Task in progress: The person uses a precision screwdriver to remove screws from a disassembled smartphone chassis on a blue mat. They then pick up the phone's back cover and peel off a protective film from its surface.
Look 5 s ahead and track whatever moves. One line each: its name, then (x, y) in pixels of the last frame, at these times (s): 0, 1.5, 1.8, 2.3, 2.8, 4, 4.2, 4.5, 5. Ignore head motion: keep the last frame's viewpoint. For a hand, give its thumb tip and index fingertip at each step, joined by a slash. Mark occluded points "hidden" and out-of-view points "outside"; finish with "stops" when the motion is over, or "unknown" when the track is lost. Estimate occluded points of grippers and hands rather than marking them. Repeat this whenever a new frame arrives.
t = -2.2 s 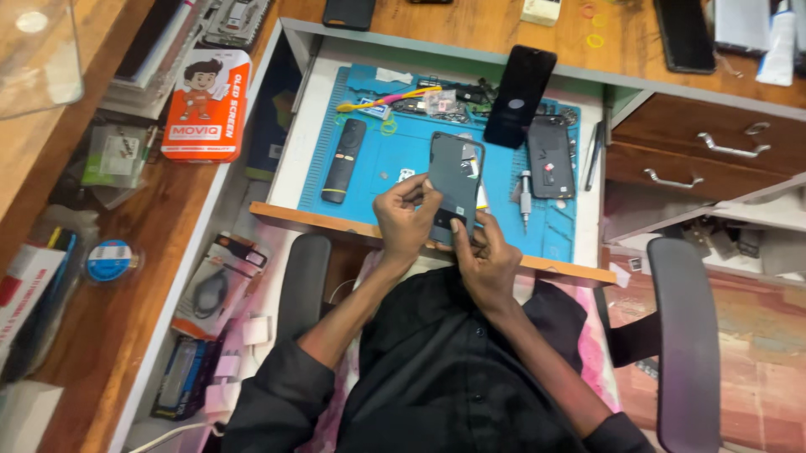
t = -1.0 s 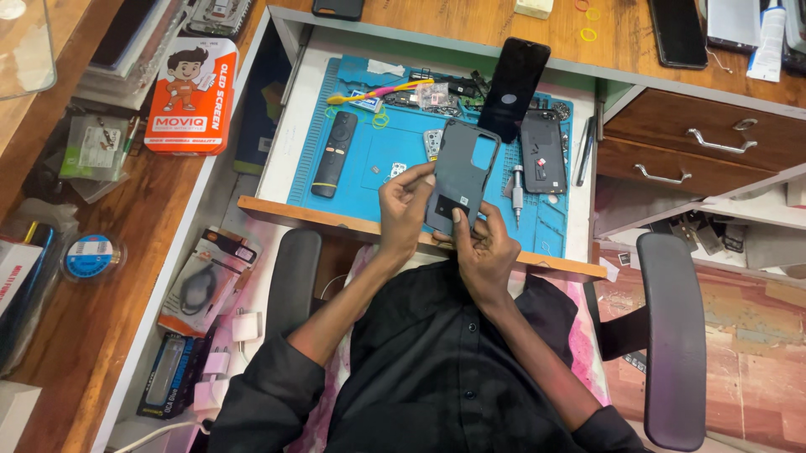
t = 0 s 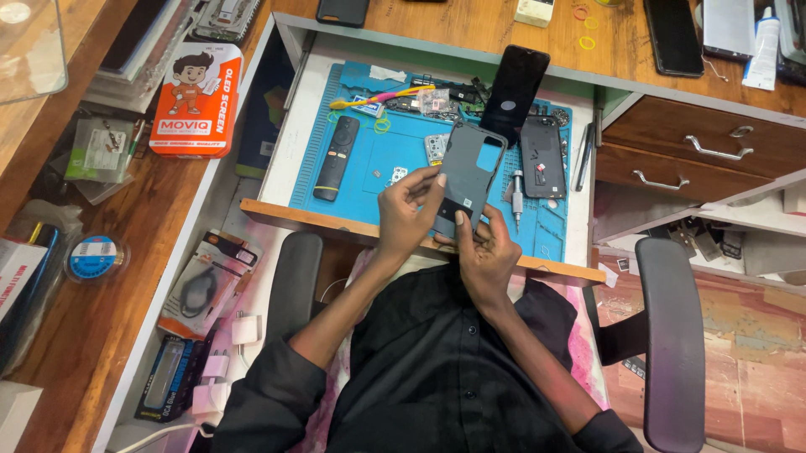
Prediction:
gray smartphone back cover: (467, 181) (489, 174) (490, 173) (506, 168) (520, 165) (511, 172) (498, 174) (494, 176) (482, 177)
left hand: (442, 179)/(443, 166) (445, 191)/(451, 182) (440, 183)/(442, 179) (452, 226)/(450, 220) (498, 285)/(494, 279) (473, 200)/(469, 190) (463, 199)/(462, 194) (464, 201)/(463, 192) (465, 210)/(458, 203)
right hand: (458, 217)/(465, 201) (480, 208)/(484, 194) (480, 206)/(485, 193) (491, 202)/(499, 190) (505, 198)/(510, 187) (500, 210)/(504, 194) (491, 215)/(500, 194) (467, 231)/(491, 197) (466, 226)/(480, 203)

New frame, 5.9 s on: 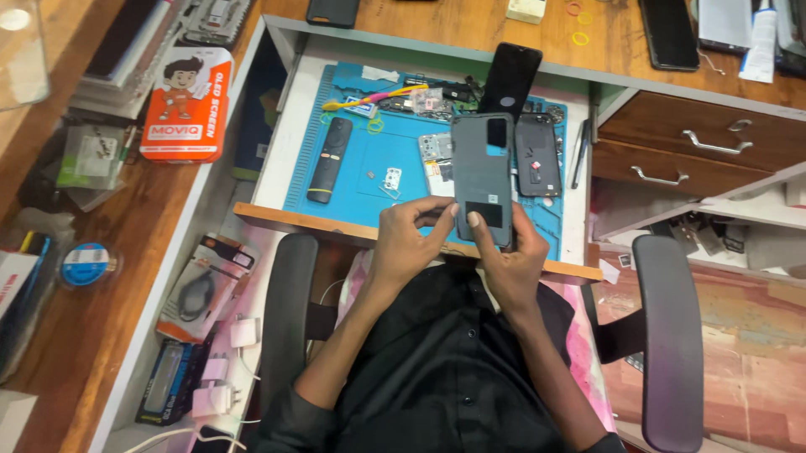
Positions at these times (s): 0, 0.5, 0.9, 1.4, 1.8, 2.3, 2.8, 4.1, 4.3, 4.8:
gray smartphone back cover: (482, 179) (491, 178) (491, 181) (494, 177) (492, 181) (453, 243) (452, 237) (457, 243) (454, 247) (451, 251)
left hand: (456, 208)/(454, 198) (453, 213)/(452, 194) (455, 217)/(454, 198) (452, 208)/(453, 201) (454, 208)/(453, 205) (453, 213)/(451, 200) (457, 234)/(455, 229) (463, 229)/(454, 226) stops

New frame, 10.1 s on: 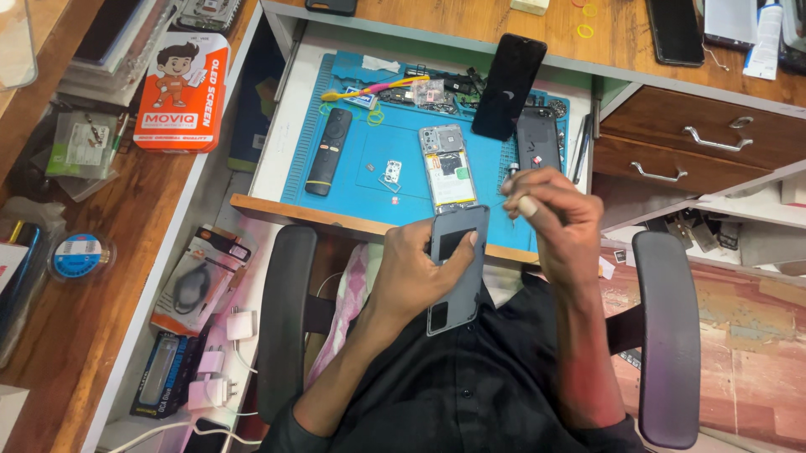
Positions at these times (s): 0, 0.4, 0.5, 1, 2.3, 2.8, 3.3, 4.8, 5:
gray smartphone back cover: (456, 269) (454, 275) (455, 275) (454, 280) (457, 282) (454, 279) (440, 282) (446, 286) (447, 284)
left hand: (474, 235)/(468, 235) (473, 239)/(466, 235) (472, 241)/(465, 238) (473, 247)/(468, 241) (488, 253)/(483, 241) (480, 247)/(474, 238) (470, 250)/(468, 226) (466, 272)/(478, 242) (467, 268)/(475, 238)
right hand: (522, 199)/(510, 205) (511, 182)/(496, 178) (508, 179)/(492, 175) (653, 149)/(664, 140) (488, 222)/(480, 216) (492, 220)/(493, 205) (476, 224)/(487, 218) (480, 226)/(499, 221) (487, 225)/(498, 218)

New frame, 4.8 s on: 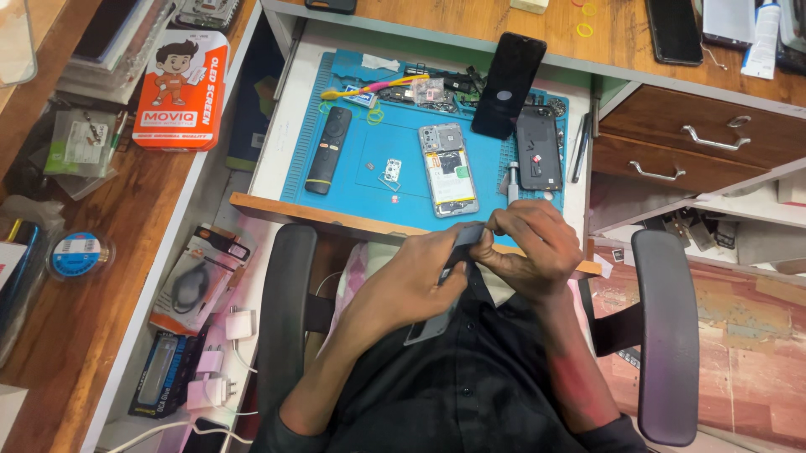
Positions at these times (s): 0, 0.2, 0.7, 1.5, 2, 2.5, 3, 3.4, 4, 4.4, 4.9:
gray smartphone back cover: (445, 283) (445, 281) (449, 286) (451, 277) (443, 283) (441, 277) (439, 269) (438, 269) (436, 267) (445, 273) (440, 279)
left hand: (465, 269)/(477, 239) (466, 265)/(474, 235) (470, 269)/(472, 251) (468, 253)/(466, 228) (464, 258)/(467, 228) (457, 253)/(463, 214) (455, 244)/(460, 207) (454, 244)/(459, 207) (452, 244)/(458, 211) (467, 255)/(476, 197) (462, 258)/(478, 206)
right hand: (479, 223)/(497, 218) (486, 222)/(497, 215) (483, 225)/(481, 218) (478, 217)/(484, 200) (469, 217)/(481, 207) (475, 216)/(484, 207) (524, 210)/(519, 211) (513, 201)/(507, 201) (589, 179)/(580, 199) (511, 210)/(510, 191) (488, 230)/(489, 220)

